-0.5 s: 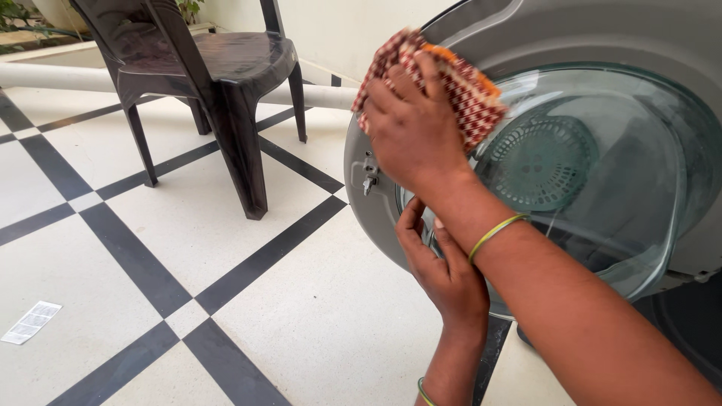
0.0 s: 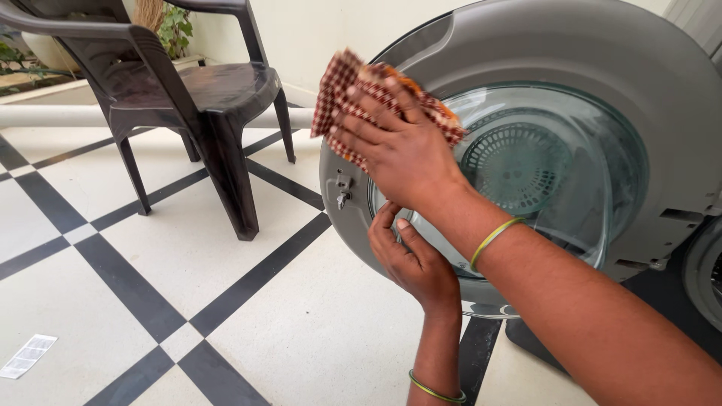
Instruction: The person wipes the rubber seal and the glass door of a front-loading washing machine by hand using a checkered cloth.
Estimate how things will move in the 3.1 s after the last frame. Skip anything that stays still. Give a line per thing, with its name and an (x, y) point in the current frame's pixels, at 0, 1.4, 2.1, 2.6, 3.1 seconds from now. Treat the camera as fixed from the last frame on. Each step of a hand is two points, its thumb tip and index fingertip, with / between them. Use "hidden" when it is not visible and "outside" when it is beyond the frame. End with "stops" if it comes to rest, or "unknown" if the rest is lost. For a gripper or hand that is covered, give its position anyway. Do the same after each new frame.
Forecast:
red and white checkered cloth: (381, 111) (457, 141) (506, 189) (441, 159) (436, 146)
left hand: (400, 221)/(400, 204) (464, 189)/(419, 149) (608, 205)/(541, 146) (466, 158)/(396, 142) (441, 186)/(391, 159)
right hand: (366, 154)/(338, 125) (419, 209)/(405, 157) (479, 212)/(463, 168) (406, 230)/(395, 172) (407, 205)/(399, 165)

